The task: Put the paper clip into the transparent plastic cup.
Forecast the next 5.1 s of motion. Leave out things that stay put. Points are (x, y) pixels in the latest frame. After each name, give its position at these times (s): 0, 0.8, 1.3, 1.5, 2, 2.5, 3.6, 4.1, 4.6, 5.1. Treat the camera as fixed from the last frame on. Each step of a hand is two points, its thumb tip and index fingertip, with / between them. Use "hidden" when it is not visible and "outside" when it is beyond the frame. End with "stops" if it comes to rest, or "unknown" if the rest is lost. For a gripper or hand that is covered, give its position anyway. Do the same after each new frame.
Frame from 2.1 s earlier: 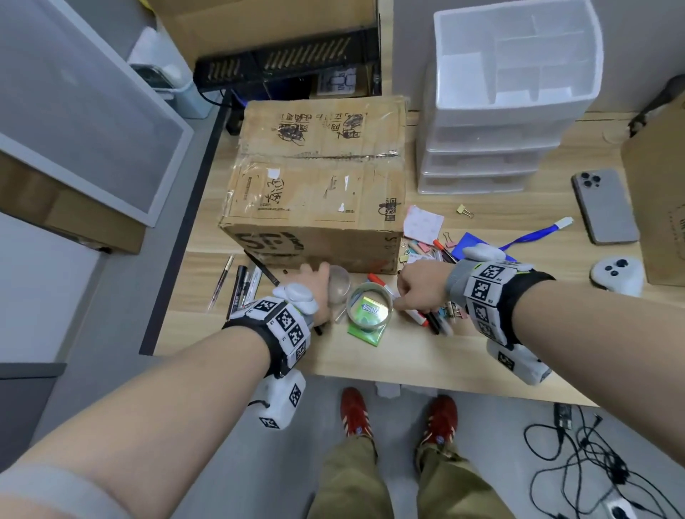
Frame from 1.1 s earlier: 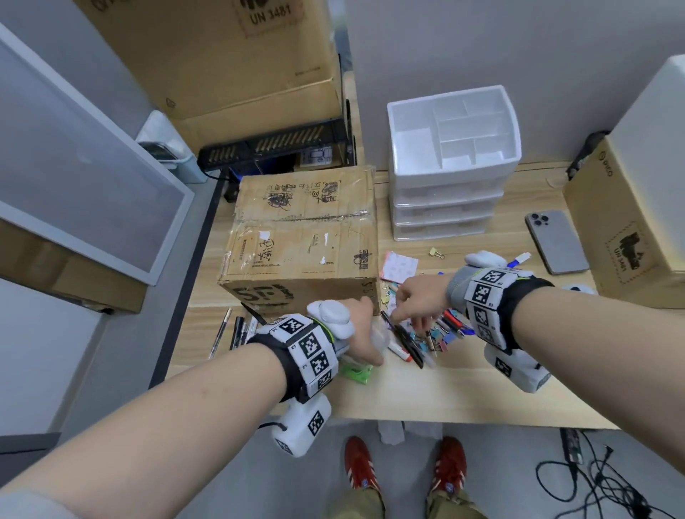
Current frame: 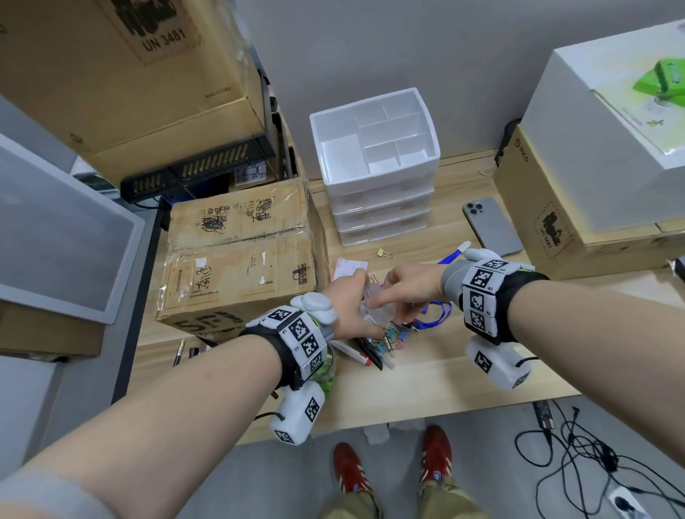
transparent plastic cup: (377, 307) (384, 309) (382, 289) (382, 291) (379, 312) (359, 352) (359, 353) (362, 349) stops
left hand: (386, 333)/(366, 293) (382, 335)/(368, 297) (399, 316)/(382, 276) (396, 316)/(384, 275) (379, 340)/(375, 297) (361, 377)/(355, 336) (362, 377)/(353, 339) (365, 374)/(357, 338) stops
right hand: (367, 305)/(385, 304) (409, 329)/(397, 289) (405, 329)/(384, 298) (406, 325)/(375, 300) (398, 333)/(393, 316) (403, 342)/(394, 329) (392, 351)/(377, 323) (386, 356)/(380, 331) (390, 344)/(389, 335) (393, 343)/(393, 325)

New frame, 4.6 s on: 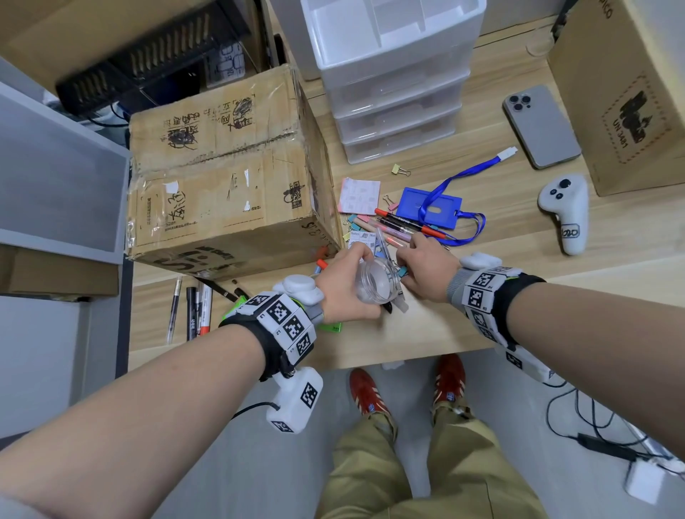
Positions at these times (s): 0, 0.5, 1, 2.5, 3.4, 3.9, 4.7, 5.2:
transparent plastic cup: (376, 281) (378, 281) (378, 279) (379, 272) (372, 266) (356, 270) stops
clear pen with dark core: (384, 251) (384, 251) (384, 251) (384, 251) (384, 251) (384, 251) (386, 247) (383, 228)
blue binder clip: hidden hidden hidden (406, 264) (376, 270) (360, 274) stops
left hand: (380, 308)/(370, 268) (381, 309)/(373, 268) (382, 306)/(373, 266) (385, 302)/(373, 259) (381, 297)/(363, 258) (372, 299)/(349, 258) (365, 299)/(345, 262) (369, 296)/(348, 256)
right hand: (407, 277)/(406, 266) (411, 275)/(411, 255) (396, 276)/(393, 252) (423, 269)/(422, 264) (394, 244)/(384, 239) (406, 255)/(397, 253) (408, 275)/(409, 259) (421, 253)/(418, 249)

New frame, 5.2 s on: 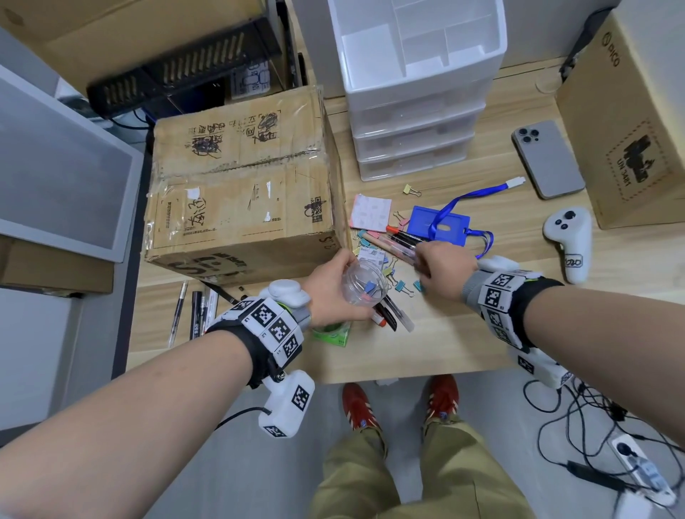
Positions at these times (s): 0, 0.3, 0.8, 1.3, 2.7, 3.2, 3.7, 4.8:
transparent plastic cup: (365, 282) (361, 283) (356, 285) (357, 286) (370, 284) (373, 282) (375, 281) (380, 271)
left hand: (379, 312)/(360, 272) (374, 310)/(359, 271) (367, 312)/(352, 274) (369, 313)/(353, 274) (386, 315)/(366, 272) (386, 312)/(369, 271) (387, 312)/(369, 272) (397, 299)/(375, 260)
right hand: (430, 272)/(426, 269) (413, 285)/(397, 255) (392, 288)/(387, 265) (399, 285)/(390, 281) (410, 287)/(402, 291) (412, 288)/(403, 294) (411, 284)/(404, 286) (388, 269)/(378, 264)

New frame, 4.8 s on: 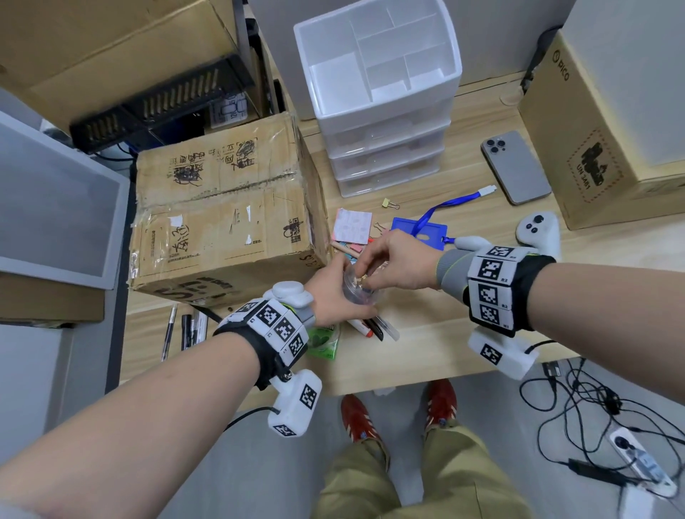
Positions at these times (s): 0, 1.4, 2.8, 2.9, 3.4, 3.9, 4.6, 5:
transparent plastic cup: (361, 285) (322, 305) (341, 299) (344, 298) (339, 297) (311, 302) (332, 302) (325, 304)
small printed white paper packet: (355, 271) (355, 271) (355, 271) (355, 271) (355, 271) (345, 287) (363, 291) (356, 298)
left hand: (378, 310)/(356, 274) (338, 331)/(315, 294) (356, 327)/(333, 290) (358, 328)/(333, 289) (355, 326)/(331, 288) (328, 327)/(301, 293) (346, 327)/(325, 290) (338, 328)/(317, 293)
right hand: (368, 283)/(358, 278) (364, 308)/(362, 301) (372, 277)/(366, 269) (361, 276)/(356, 267) (385, 266)/(371, 261) (357, 279)/(344, 271) (373, 310)/(386, 287) (378, 273)/(379, 270)

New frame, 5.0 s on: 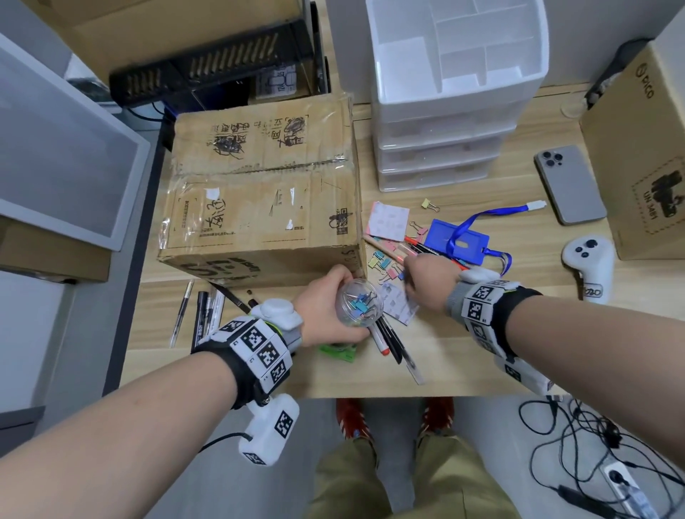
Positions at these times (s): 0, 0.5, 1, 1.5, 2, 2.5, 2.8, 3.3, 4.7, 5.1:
transparent plastic cup: (359, 303) (355, 303) (355, 304) (355, 305) (356, 304) (356, 303) (357, 304) (356, 302) (384, 296) (398, 289)
left hand: (370, 331)/(351, 290) (367, 331)/(347, 289) (365, 331)/(348, 290) (366, 332)/(349, 290) (368, 331)/(348, 291) (368, 333)/(349, 290) (369, 333)/(349, 292) (370, 332)/(349, 291) (400, 326)/(376, 288) (420, 316)/(391, 272)
right hand: (411, 277)/(412, 274) (398, 270)/(396, 260) (401, 275)/(388, 259) (390, 273)/(383, 261) (383, 276)/(376, 258) (379, 272)/(372, 260) (374, 280)/(371, 265) (377, 276)/(367, 266) (405, 257)/(403, 247) (403, 290)/(390, 278)

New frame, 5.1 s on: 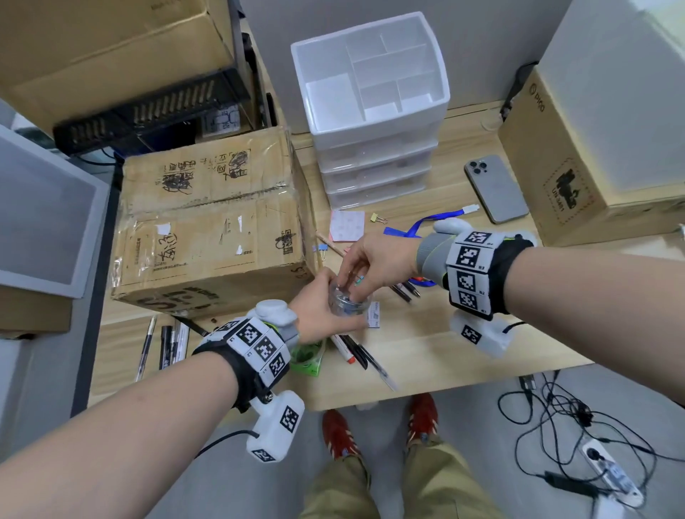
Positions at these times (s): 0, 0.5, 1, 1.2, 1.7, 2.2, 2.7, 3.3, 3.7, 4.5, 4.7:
transparent plastic cup: (349, 299) (344, 301) (339, 307) (336, 311) (315, 317) (319, 317) (324, 315) (364, 289) (356, 293) (361, 281) (365, 282)
left hand: (371, 321)/(343, 283) (364, 326)/(338, 283) (355, 334)/(334, 299) (350, 340)/(330, 305) (331, 342)/(311, 307) (334, 343)/(314, 308) (342, 342)/(320, 308) (384, 312)/(361, 274) (373, 318)/(347, 286) (377, 304)/(356, 273) (380, 303)/(357, 273)
right hand: (351, 298)/(338, 289) (356, 281)/(333, 285) (370, 256)/(363, 258) (366, 275)/(351, 275) (345, 296)/(335, 282) (353, 296)/(348, 290) (353, 280)/(349, 276) (365, 275)/(364, 275) (397, 242)/(388, 244) (376, 246)/(375, 236) (376, 249)/(372, 239)

